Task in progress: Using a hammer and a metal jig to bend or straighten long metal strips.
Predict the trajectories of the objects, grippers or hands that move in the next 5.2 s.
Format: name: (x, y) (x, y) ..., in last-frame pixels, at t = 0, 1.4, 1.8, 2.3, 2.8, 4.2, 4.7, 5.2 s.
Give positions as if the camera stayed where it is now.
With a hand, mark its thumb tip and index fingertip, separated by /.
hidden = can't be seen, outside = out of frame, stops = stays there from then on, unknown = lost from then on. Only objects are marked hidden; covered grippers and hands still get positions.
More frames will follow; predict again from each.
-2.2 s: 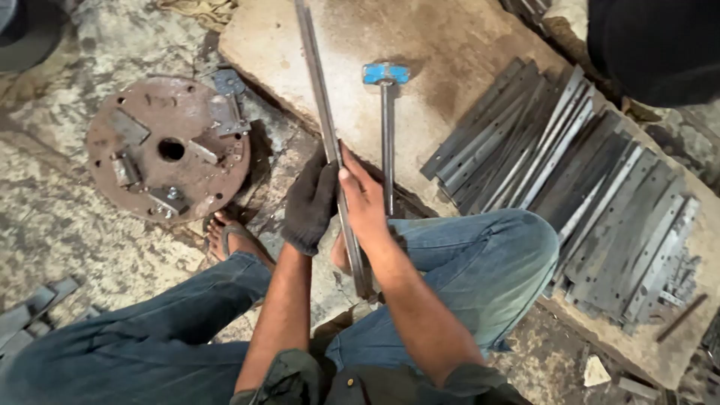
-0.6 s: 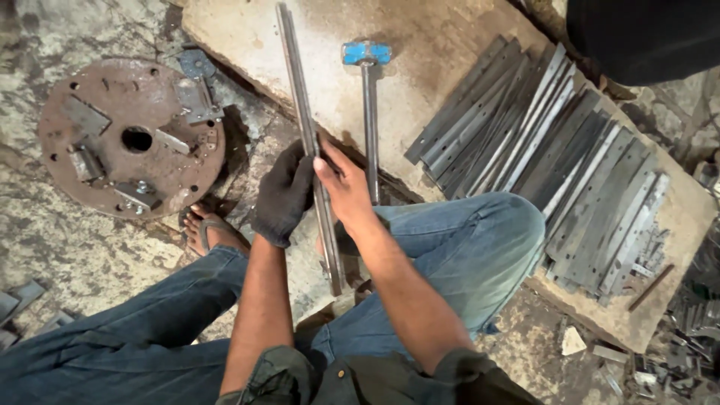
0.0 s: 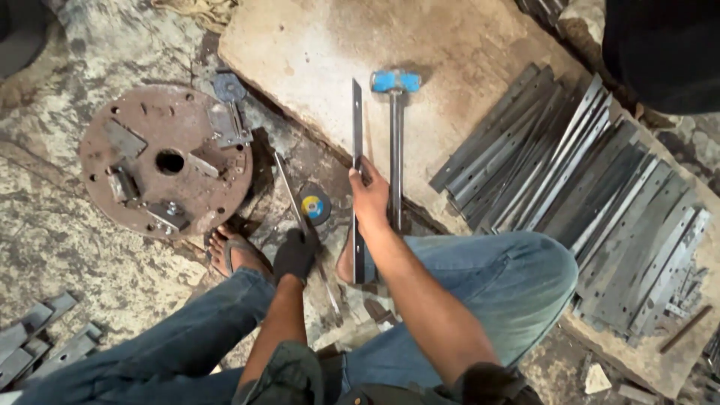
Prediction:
blue-headed hammer with metal handle: (397, 135) (392, 118) (375, 122) (385, 109) (393, 132) (415, 146) (416, 154) (425, 99)
narrow straight metal bar: (306, 231) (316, 218) stops
flat gray metal strip with holes: (358, 180) (338, 139) (339, 148) (340, 150) (346, 149) (347, 114) (350, 129) (346, 132)
left hand: (314, 229)/(305, 240) (327, 201)/(331, 220) (326, 203)/(329, 223) (325, 221)/(328, 241) (318, 221)/(320, 237) (350, 165)/(370, 181) (337, 195)/(352, 205) (325, 207)/(329, 218)
right hand: (350, 169)/(358, 155) (390, 152)/(395, 170) (375, 155)/(391, 175) (380, 142)/(386, 166) (388, 156)/(397, 177) (403, 158)/(383, 176) (393, 162)/(391, 173) (389, 121)/(401, 124)

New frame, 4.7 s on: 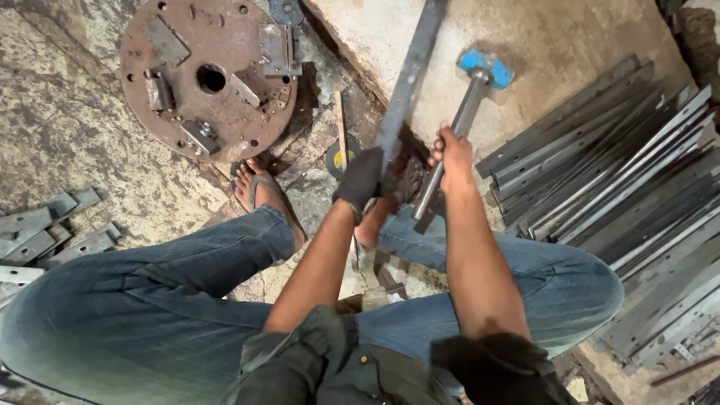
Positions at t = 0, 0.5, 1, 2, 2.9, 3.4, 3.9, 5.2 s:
blue-headed hammer with metal handle: (465, 118) (495, 57) (451, 69) (458, 75) stops
flat gray metal strip with holes: (409, 77) (402, 79) (397, 94) (407, 106) hidden hidden hidden hidden
left hand: (380, 148)/(393, 162) (364, 158)/(364, 170) (369, 176)/(370, 171) (380, 172)/(394, 157) (277, 203)/(294, 198) (245, 138)/(248, 133) (57, 307)/(42, 321) (211, 358)/(214, 356)
right hand: (445, 123)/(439, 135) (460, 76)/(471, 82) (440, 95)/(453, 103) (389, 165)/(393, 152) (141, 270)/(143, 252) (301, 178)/(300, 170) (314, 182)/(313, 174) (310, 176)/(315, 168)

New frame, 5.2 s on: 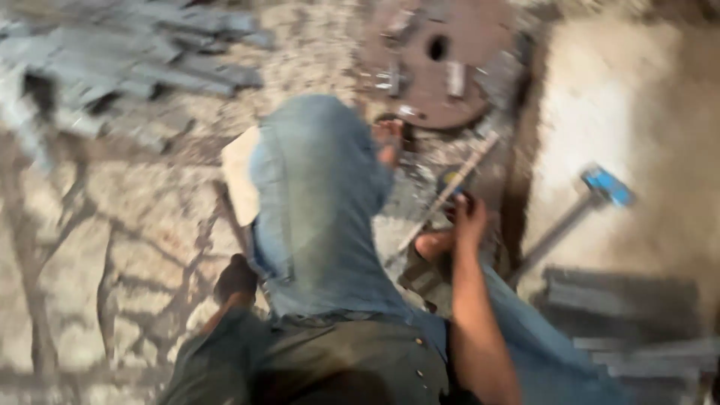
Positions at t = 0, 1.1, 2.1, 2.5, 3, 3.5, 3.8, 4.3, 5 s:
narrow straight metal bar: (444, 197) (444, 197) (460, 186) (450, 184) (470, 180) (542, 206) (557, 217) (565, 229) (568, 241)
flat gray metal strip with holes: hidden hidden hidden (650, 376) (706, 332) (651, 270) (665, 276) (673, 284) (670, 289)
left hand: (252, 239)/(248, 237) (540, 230)/(519, 209) (523, 239)/(512, 226) (516, 236)/(505, 222) (525, 225)/(512, 216) (627, 254)/(631, 244) (648, 271)/(634, 260) (668, 283)/(674, 257) (676, 282)/(687, 256)
right hand: (462, 196)/(463, 193) (672, 365)/(683, 389) (648, 358)/(631, 384) (641, 360)/(637, 377) outside/(719, 324) (652, 276)/(623, 266) (671, 283)/(652, 265) (677, 297)/(668, 274) (681, 297)/(669, 272)

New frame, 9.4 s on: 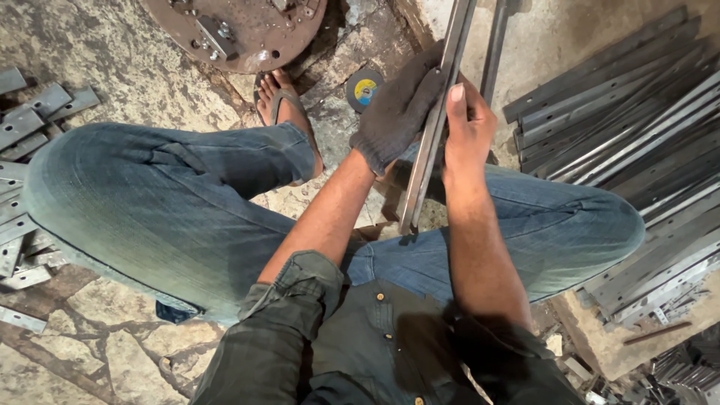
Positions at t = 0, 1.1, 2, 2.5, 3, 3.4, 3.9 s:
blue-headed hammer with metal handle: (495, 47) (495, 47) (512, 28) (513, 4) (521, 7) (485, 6) (500, 29)
narrow straight metal bar: (441, 92) (352, 95) (348, 100) stops
flat gray metal strip with holes: (450, 88) (430, 32) (445, 4) outside (434, 10) (426, 24) (436, 12)
left hand: (436, 76)/(439, 45) (359, 91)/(348, 104) (420, 36)/(418, 56) (422, 34)/(415, 59) (394, 71)/(386, 97) (387, 84)/(378, 106) (404, 60)/(393, 84)
right hand: (456, 91)/(450, 72) (423, 21)/(438, 24) (502, 47)/(492, 71) (504, 19)/(497, 54) (503, 9)/(497, 36) (476, 12)/(481, 43) (488, 43)/(487, 70)

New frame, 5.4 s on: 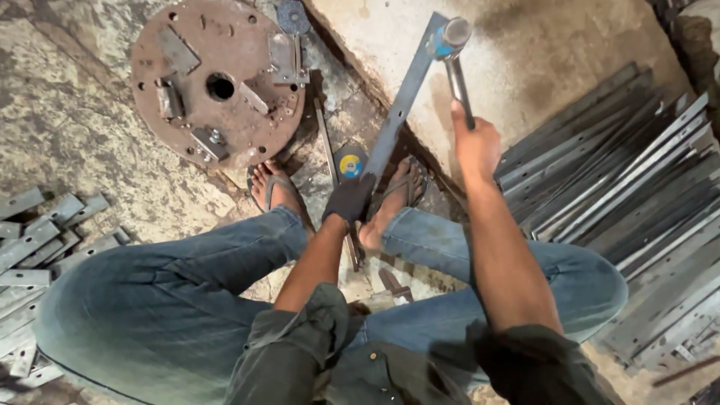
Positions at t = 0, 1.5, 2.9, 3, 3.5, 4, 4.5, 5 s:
blue-headed hammer with metal handle: (458, 85) (461, 126) (476, 93) (486, 111) (484, 107) (494, 66) (500, 120) (473, 127)
flat gray metal strip with holes: (403, 104) (452, 74) (409, 105) (410, 113) (406, 110) (409, 106) (421, 112) (476, 85)
left hand: (371, 175)/(367, 187) (427, 118)/(442, 127) (367, 167)/(360, 177) (367, 165)/(362, 174) (368, 172)/(363, 179) (359, 194)/(361, 191) (383, 180)/(382, 185) (455, 129)/(477, 157)
right hand: (452, 106)/(462, 132) (455, 140)/(472, 146) (481, 109)/(466, 142) (490, 120)/(470, 147) (481, 122)/(468, 146) (490, 93)/(474, 123) (488, 136)/(495, 153) (470, 162)/(477, 156)

